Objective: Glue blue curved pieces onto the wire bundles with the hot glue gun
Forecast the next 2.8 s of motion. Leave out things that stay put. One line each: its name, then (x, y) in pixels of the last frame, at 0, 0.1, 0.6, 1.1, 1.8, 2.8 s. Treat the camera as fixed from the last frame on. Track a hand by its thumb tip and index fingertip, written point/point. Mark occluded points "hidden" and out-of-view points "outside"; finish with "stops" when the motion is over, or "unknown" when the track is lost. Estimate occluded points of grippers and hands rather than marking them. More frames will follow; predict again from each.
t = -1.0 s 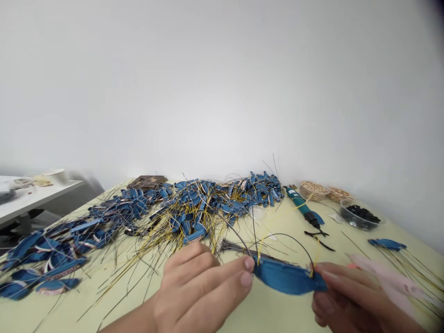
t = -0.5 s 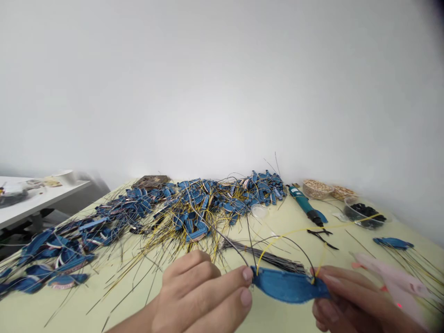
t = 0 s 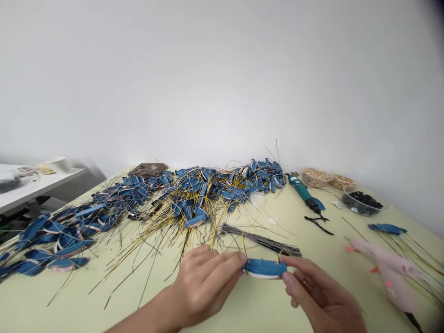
blue curved piece with attached wires: (265, 268) (267, 272) (259, 270) (256, 308) (245, 321) (257, 308)
left hand: (236, 269)/(245, 257) (232, 272)/(244, 266) (243, 266)/(251, 256) (233, 304)/(244, 291) (222, 323)/(236, 307) (232, 310)/(244, 294)
right hand: (284, 272)/(283, 263) (286, 278)/(287, 267) (274, 268)/(274, 261) (275, 282)/(271, 276) (288, 233)/(292, 217) (417, 302)/outside

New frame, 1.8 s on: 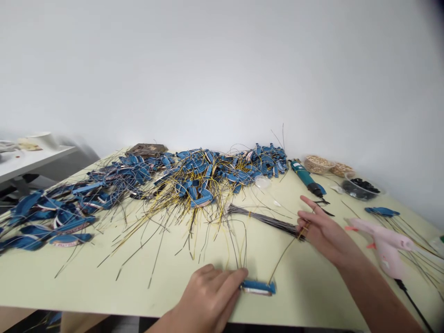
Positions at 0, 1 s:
blue curved piece with attached wires: (257, 288) (269, 277)
left hand: (235, 290)/(249, 276) (244, 278)/(256, 265)
right hand: (296, 212)/(299, 198) (407, 270)/(440, 273)

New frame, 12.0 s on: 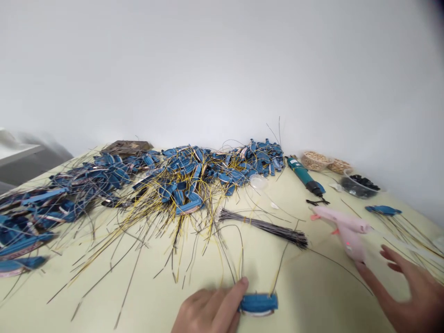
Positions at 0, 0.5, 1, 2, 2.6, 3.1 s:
blue curved piece with attached wires: (258, 303) (247, 316) stops
single thin dark wire: hidden hidden hidden (204, 215) (172, 210) (121, 173)
left hand: (229, 303)/(244, 282) (209, 247)/(214, 235) (214, 224)/(208, 220) (195, 207)/(192, 207) (144, 196)/(139, 205) (38, 152)/(49, 165)

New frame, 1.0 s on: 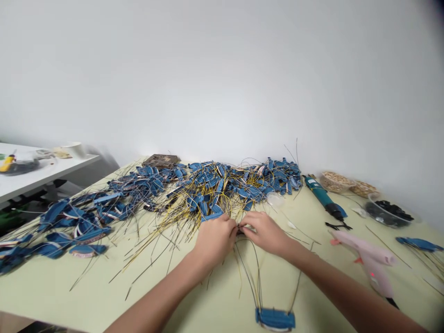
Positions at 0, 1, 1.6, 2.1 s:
single thin dark wire: hidden (228, 224) (204, 217) (180, 187)
left hand: (236, 233)/(231, 229) (221, 216)/(217, 216) (185, 204)/(180, 210) (146, 173)/(142, 179)
right hand: (239, 232)/(239, 226) (244, 240)/(243, 232) (245, 238)/(245, 230) (257, 220)/(254, 209)

